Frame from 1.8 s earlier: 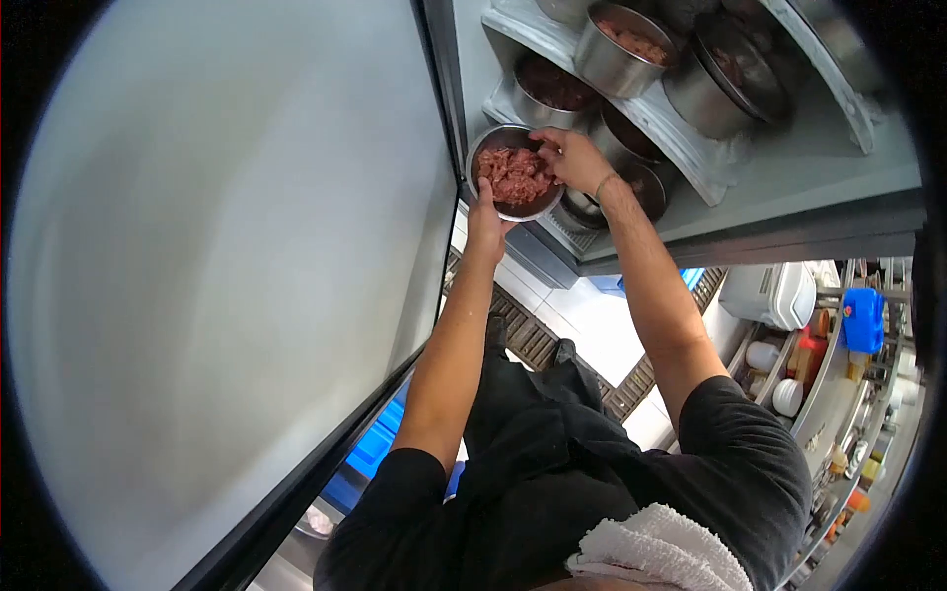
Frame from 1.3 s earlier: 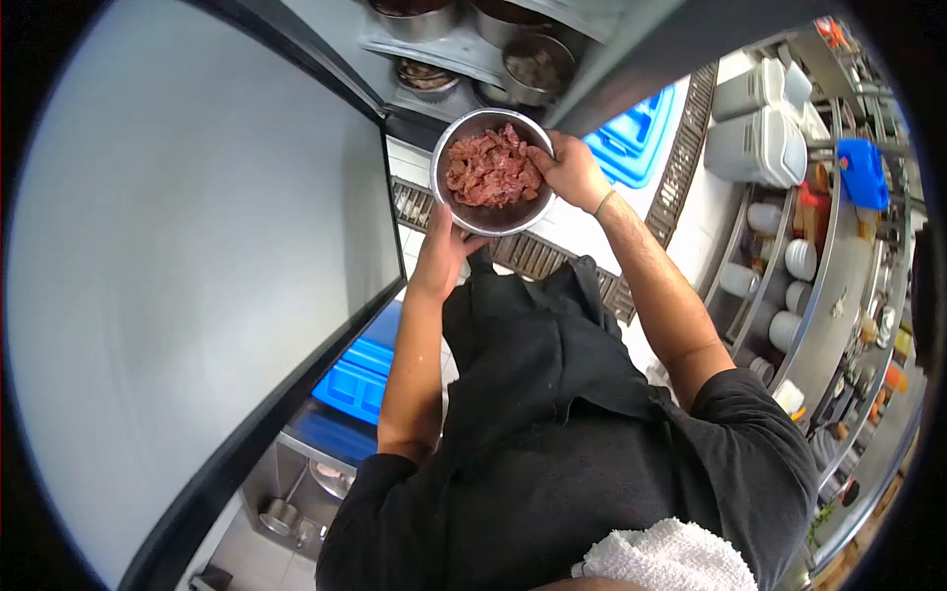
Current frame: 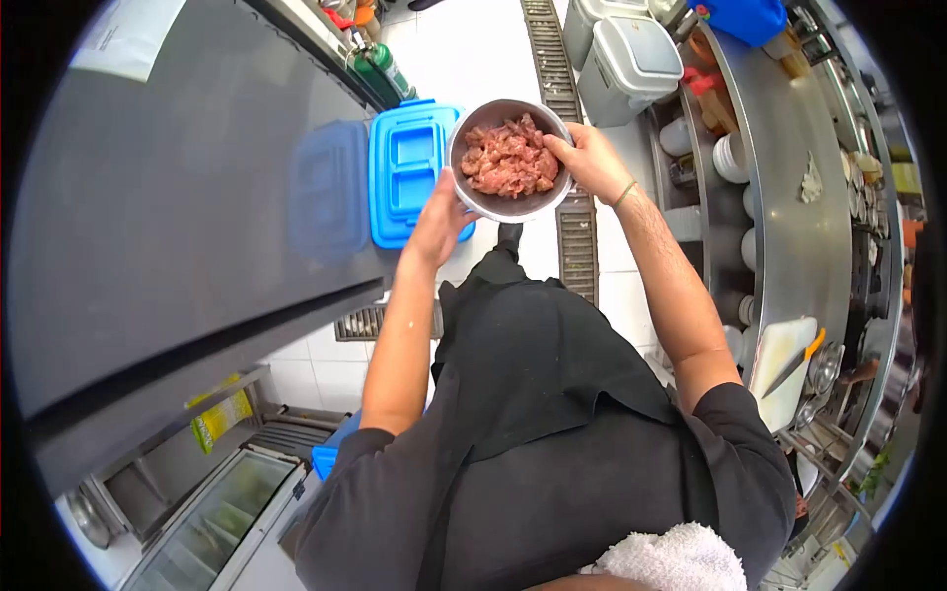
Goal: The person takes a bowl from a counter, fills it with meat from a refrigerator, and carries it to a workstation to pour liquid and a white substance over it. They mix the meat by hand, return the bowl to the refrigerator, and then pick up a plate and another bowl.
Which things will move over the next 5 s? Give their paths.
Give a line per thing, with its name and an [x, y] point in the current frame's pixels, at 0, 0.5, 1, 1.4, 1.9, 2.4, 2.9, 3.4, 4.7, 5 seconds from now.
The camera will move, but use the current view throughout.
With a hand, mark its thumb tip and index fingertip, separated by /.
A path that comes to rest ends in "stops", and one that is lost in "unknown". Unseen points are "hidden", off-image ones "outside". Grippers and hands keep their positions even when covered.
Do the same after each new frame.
steel bowl of raw red meat: [511, 160] [552, 18] outside outside outside outside outside outside outside outside
left hand: [446, 170]/[473, 160] [515, 6]/[522, 11] outside outside outside outside outside outside outside outside
right hand: [547, 138]/[547, 144] [528, 30]/[530, 3] outside outside outside outside outside outside outside [694, 12]/[694, 20]

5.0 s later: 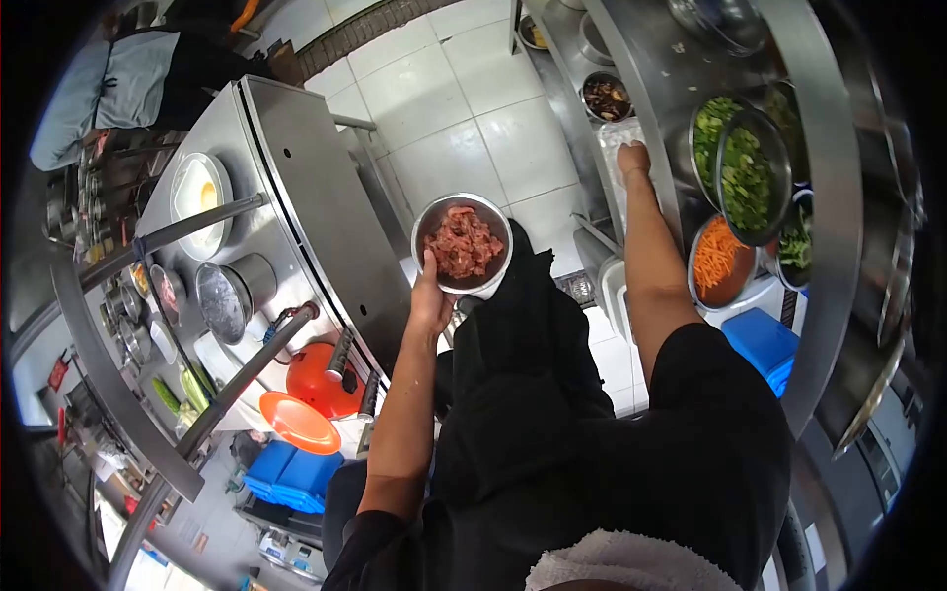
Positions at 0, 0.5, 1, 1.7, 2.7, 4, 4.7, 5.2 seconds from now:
steel bowl of raw red meat: [462, 244] [461, 225] [455, 248] [394, 486] [310, 484] [231, 484] [201, 471] [188, 464]
left hand: [425, 251]/[446, 243] [424, 231]/[444, 228] [417, 267]/[433, 246] [381, 498]/[381, 471] [308, 505]/[313, 480] [233, 494]/[232, 478] [205, 483]/[204, 468] [188, 474]/[188, 463]
right hand: [616, 140]/[627, 138] [613, 140]/[623, 134] [552, 182]/[549, 165] [410, 493]/[378, 494] [326, 492]/[320, 488] [238, 491]/[230, 487] [205, 473]/[204, 477] [194, 466]/[194, 466]

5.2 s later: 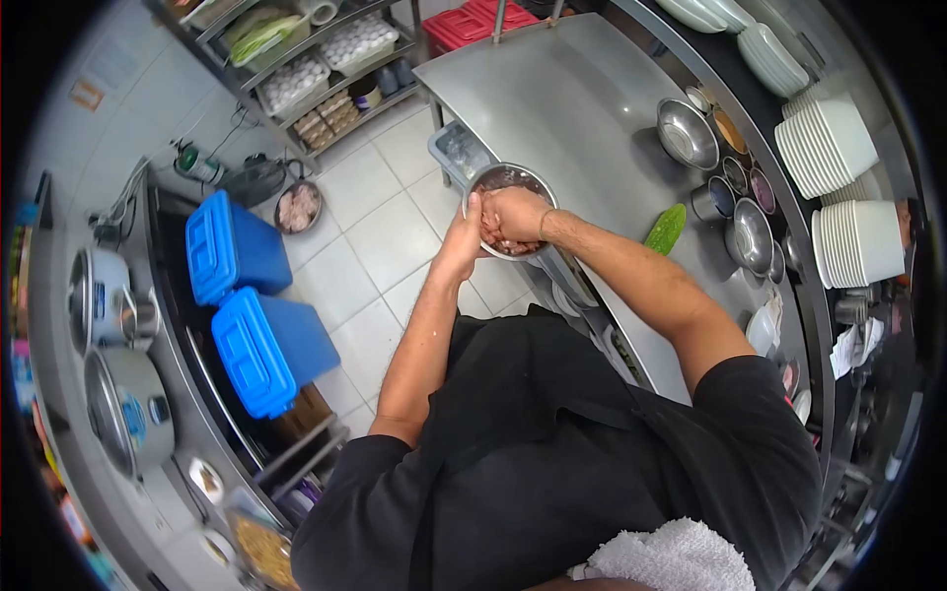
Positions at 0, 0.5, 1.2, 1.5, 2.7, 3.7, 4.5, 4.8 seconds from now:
steel bowl of raw red meat: [511, 211] [478, 123] [494, 136] [489, 130] [620, 156] [722, 278] [762, 433] [768, 472]
left hand: [472, 192]/[489, 194] [456, 131]/[466, 128] [469, 130]/[497, 141] [462, 125]/[493, 137] [574, 139]/[586, 159] [691, 247]/[687, 266] [751, 382]/[738, 388] [759, 425]/[747, 430]
right hand: [496, 226]/[491, 223] [498, 146]/[483, 118] [511, 148]/[492, 131] [488, 153]/[484, 129] [609, 178]/[594, 156] [698, 281]/[707, 256] [730, 417]/[731, 403] [746, 451]/[756, 429]

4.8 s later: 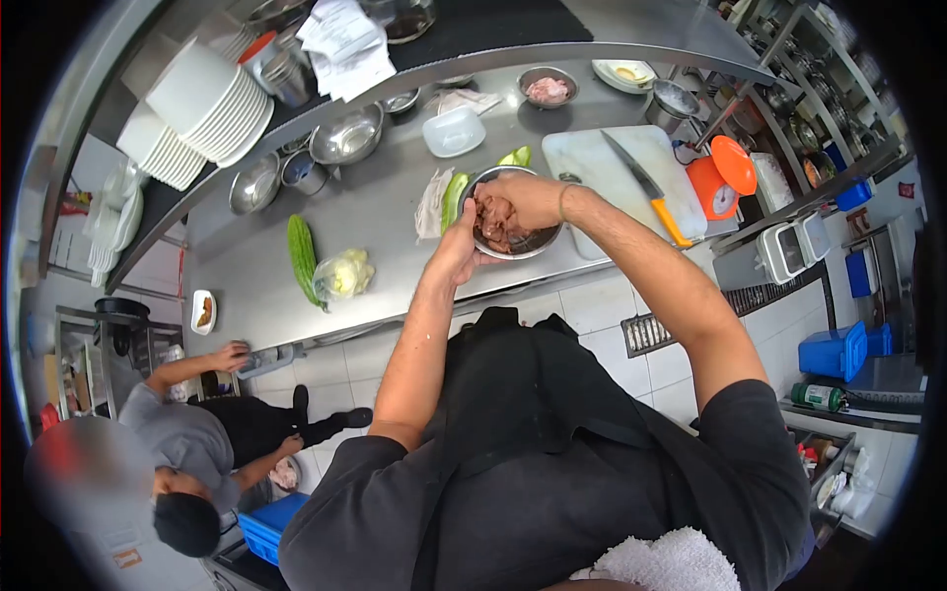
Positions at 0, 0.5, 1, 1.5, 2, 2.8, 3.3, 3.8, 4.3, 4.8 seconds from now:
steel bowl of raw red meat: [511, 213] [594, 152] [610, 104] stops
steel pot topped with a steel bowl: [670, 105] [670, 105] [670, 105] [670, 105] [670, 105] [673, 103] [668, 117] [667, 108] [681, 125] [686, 132]
small steel mixing bowl: [400, 100] hidden hidden hidden hidden hidden hidden hidden hidden [588, 100]
left hand: [471, 200]/[498, 206] [562, 141]/[582, 155] [600, 98]/[595, 110] [449, 86]/[439, 83] [416, 103]/[402, 102] [602, 66]/[598, 55] [625, 88]/[628, 75] [432, 82]/[422, 91] [466, 77]/[458, 80] [560, 107]/[554, 106]
right hand: [515, 221]/[485, 201] [609, 163]/[600, 143] [689, 167]/[689, 161] [670, 139]/[668, 140] [657, 142]/[655, 145] [682, 111]/[682, 117] [702, 103]/[699, 117] [682, 113]/[680, 118] [694, 137]/[691, 136] [713, 131]/[713, 130]

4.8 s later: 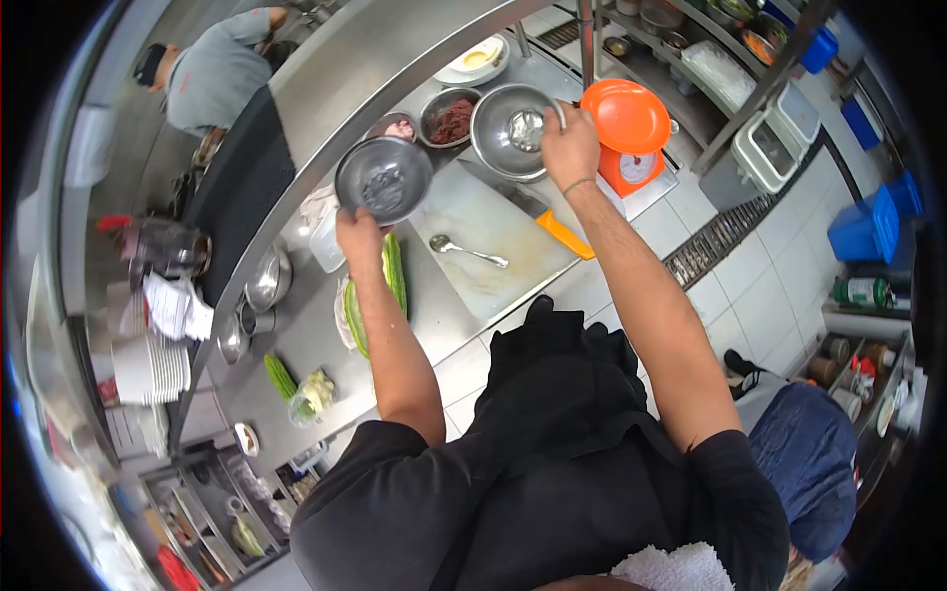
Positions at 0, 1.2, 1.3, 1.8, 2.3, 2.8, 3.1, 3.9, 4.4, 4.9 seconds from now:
steel pot topped with a steel bowl: [518, 131] [514, 90] [525, 73] [756, 164] [838, 241] [884, 221] [894, 202] hidden hidden hidden
small steel mixing bowl: [383, 180] [517, 130] [526, 127] [781, 205] [835, 256] [869, 228] [879, 209] [907, 246] hidden hidden
dirty white plate with a square dish: [473, 59] hidden hidden hidden [467, 106] [766, 133] [843, 140] hidden hidden hidden
left hand: [362, 207]/[363, 203] [414, 102]/[413, 103] [419, 102]/[418, 103] [412, 95]/[413, 95] [417, 166]/[407, 159] [710, 174]/[697, 168] [814, 141]/[810, 139] unknown
right hand: [548, 111]/[553, 103] [542, 144]/[543, 136] [557, 140]/[556, 130] [781, 208]/[778, 199] [832, 273]/[829, 268] [867, 243]/[865, 239] [879, 222]/[877, 218] [907, 251]/[906, 255] unknown

